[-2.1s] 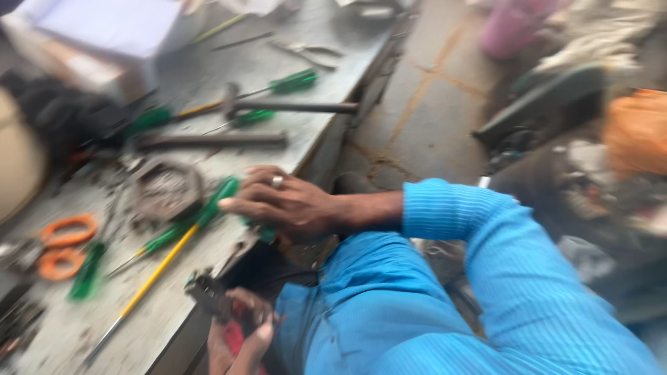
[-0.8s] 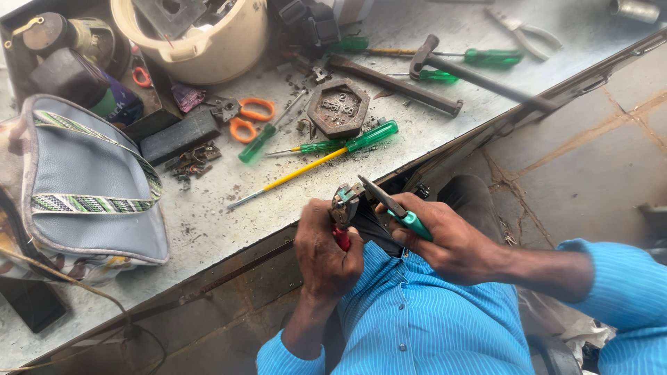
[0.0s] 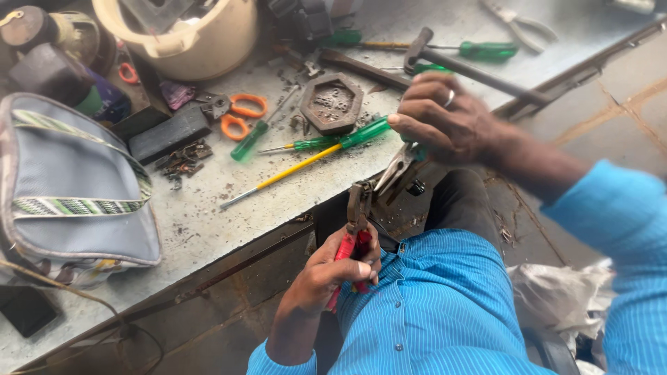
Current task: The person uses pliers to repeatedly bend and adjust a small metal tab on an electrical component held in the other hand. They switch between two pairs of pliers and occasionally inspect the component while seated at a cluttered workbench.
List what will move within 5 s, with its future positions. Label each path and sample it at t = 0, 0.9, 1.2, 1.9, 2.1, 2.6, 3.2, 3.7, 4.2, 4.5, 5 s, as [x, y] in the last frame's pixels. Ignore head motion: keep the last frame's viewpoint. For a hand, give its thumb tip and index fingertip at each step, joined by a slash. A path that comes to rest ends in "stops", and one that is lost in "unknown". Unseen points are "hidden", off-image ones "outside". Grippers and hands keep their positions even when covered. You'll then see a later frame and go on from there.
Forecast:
red-handled combination pliers: [354, 232] [331, 210] [336, 213] [336, 217] [321, 224] [295, 215] [292, 217] [289, 215] [316, 222] [325, 215] [328, 215]
teal-handled long-nose pliers: [409, 158] [386, 108] [400, 110] [400, 110] [400, 110] [395, 114] [393, 115] [419, 98] [382, 202] [378, 204] [378, 206]
small metal electrical component: [366, 187] [333, 168] [341, 171] [337, 174] [321, 177] [289, 172] [287, 173] [278, 174] [313, 182] [330, 179] [337, 180]
left hand: [362, 271]/[376, 245] [344, 223]/[328, 212] [347, 227]/[331, 213] [352, 231]/[336, 209] [343, 237]/[327, 209] [325, 225]/[310, 210] [319, 228]/[310, 211] [319, 221]/[304, 209] [335, 220]/[321, 214] [339, 214]/[325, 209] [339, 217]/[328, 208]
right hand: [404, 128]/[396, 120] [376, 144]/[371, 128] [378, 170]/[352, 160] [371, 169]/[357, 163] [359, 177]/[352, 166] [381, 130]/[388, 107] [389, 136]/[395, 101] [422, 119]/[410, 99] [382, 224]/[366, 201] [378, 228]/[360, 203] [378, 232]/[359, 204]

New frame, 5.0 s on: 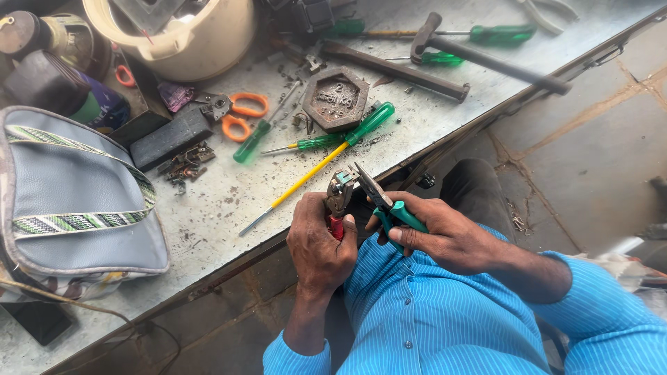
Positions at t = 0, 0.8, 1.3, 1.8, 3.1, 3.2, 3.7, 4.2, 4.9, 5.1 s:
red-handled combination pliers: [337, 217] [339, 224] [350, 238] [361, 245] [349, 226] [348, 227] [348, 231] [353, 242] [319, 213] [303, 210]
teal-handled long-nose pliers: [389, 206] [392, 220] [392, 219] [403, 191] [400, 209] [402, 209] [403, 215] [409, 191] [401, 152] [396, 169]
small metal electrical component: [345, 179] [349, 193] [341, 196] [353, 197] [349, 189] [350, 191] [348, 196] [351, 194] [319, 181] [290, 181]
left hand: [348, 218]/[336, 210] [354, 219]/[343, 218] [374, 240]/[361, 233] [379, 281]/[383, 251] [361, 232]/[352, 213] [358, 232]/[350, 215] [359, 233]/[351, 222] [356, 281]/[370, 254] [324, 216]/[338, 231] [323, 218]/[332, 222]
right hand: [390, 235]/[369, 205] [386, 247]/[372, 229] [379, 234]/[374, 204] [407, 181]/[402, 165] [401, 237]/[371, 205] [405, 237]/[373, 207] [397, 243]/[372, 213] [415, 189]/[399, 152] [397, 164]/[390, 119] [388, 194]/[376, 143]

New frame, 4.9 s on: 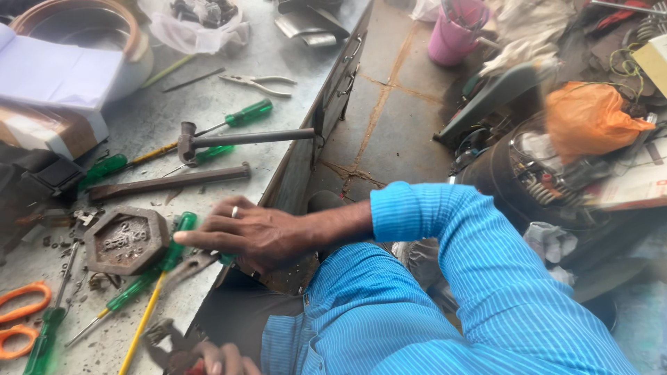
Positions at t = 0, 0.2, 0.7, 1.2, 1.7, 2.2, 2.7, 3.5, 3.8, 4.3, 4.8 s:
red-handled combination pliers: [179, 359] [161, 370] [192, 366] [195, 360] [199, 361] [204, 360] [205, 372] outside outside stops
teal-handled long-nose pliers: [214, 256] [220, 272] [231, 301] [237, 311] [236, 312] [239, 312] [236, 288] [192, 205] [142, 228] [80, 246] [187, 176]
small metal electrical component: [160, 327] [124, 352] [161, 333] [177, 325] [180, 328] [180, 327] [176, 329] [131, 340] [132, 339] [129, 343] [121, 346]
left hand: [188, 357]/[212, 361] [189, 359]/[202, 355] [213, 359]/[196, 349] [211, 354]/[189, 348] [212, 356]/[195, 347] [219, 353]/[204, 345] outside/[234, 360] outside/[202, 369] outside/[200, 367] outside/[200, 368] outside/[194, 364]
right hand: [224, 263]/[179, 240] [229, 298]/[187, 262] [243, 330]/[210, 312] [249, 339]/[217, 321] [249, 340]/[219, 323] [248, 342]/[223, 328] [254, 286]/[207, 275] [204, 217]/[173, 197] [164, 226]/[132, 219] [89, 261]/[36, 243] [190, 190]/[180, 156]

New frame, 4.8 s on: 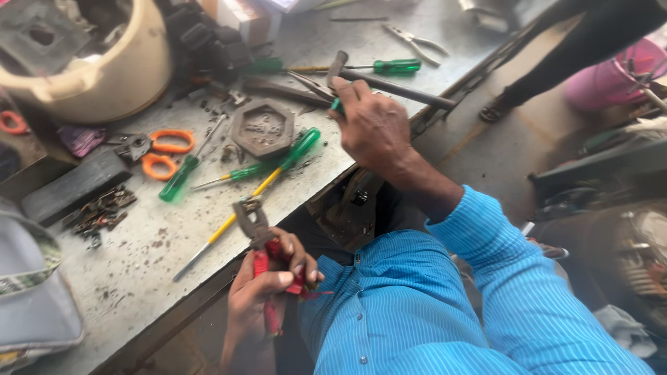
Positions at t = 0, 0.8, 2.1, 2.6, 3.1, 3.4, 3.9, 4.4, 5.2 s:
red-handled combination pliers: [266, 248] [268, 248] [296, 239] [288, 239] [277, 235] [282, 224] [248, 208] [247, 212] [259, 236]
teal-handled long-nose pliers: [333, 101] [324, 103] [317, 99] stops
small metal electrical component: [250, 205] [253, 205] [289, 197] [277, 196] [273, 194] [287, 158] [436, 78] [437, 118] [288, 218]
left hand: [283, 279]/[289, 248] [287, 278]/[291, 247] [316, 263]/[321, 237] [312, 255]/[309, 229] [309, 238]/[302, 212] [311, 227]/[305, 205] [305, 221]/[300, 204] [302, 214]/[297, 201] [294, 228]/[287, 214]
right hand: [328, 114]/[335, 81] [327, 115]/[315, 71] [298, 205]/[294, 188] [301, 204]/[293, 192] [300, 214]/[295, 196] [300, 164]/[304, 156] [451, 88]/[448, 81] [459, 118]/[453, 115] [306, 218]/[302, 210]

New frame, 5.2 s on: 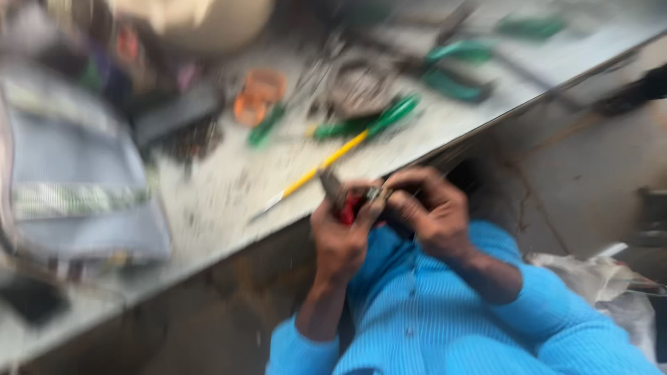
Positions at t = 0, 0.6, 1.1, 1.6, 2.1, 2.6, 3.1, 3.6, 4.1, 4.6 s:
right hand: [394, 198]/[391, 189] [385, 187]/[387, 179] [381, 189]/[386, 178] [384, 184]/[386, 178] [384, 192]/[390, 180] [384, 189]/[389, 180] [381, 185]/[384, 180] stops

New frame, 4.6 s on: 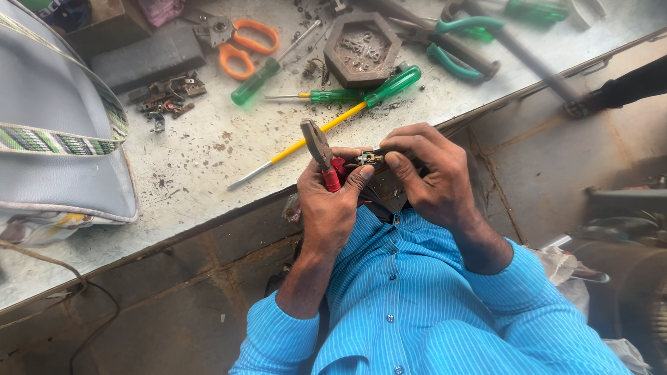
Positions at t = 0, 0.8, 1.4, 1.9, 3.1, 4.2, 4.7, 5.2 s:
red-handled combination pliers: [329, 170] [325, 167] [300, 160] [230, 152] [141, 200] [217, 163] [224, 165] [228, 176]
small metal electrical component: [370, 157] [368, 156] [338, 146] [273, 138] [188, 158] [262, 144] [263, 145] [269, 149]
left hand: [370, 168]/[359, 155] [366, 166]/[355, 154] [333, 152]/[327, 142] [272, 144]/[260, 136] [185, 170]/[171, 160] [252, 149]/[248, 138] [257, 151]/[255, 142] [260, 155]/[257, 150]
right hand: [385, 158]/[385, 147] [382, 159]/[390, 149] [386, 113]/[380, 101] [363, 207]/[349, 200] [306, 159]/[295, 152] [271, 146]/[262, 130] [270, 142]/[259, 127] [277, 151]/[274, 141]

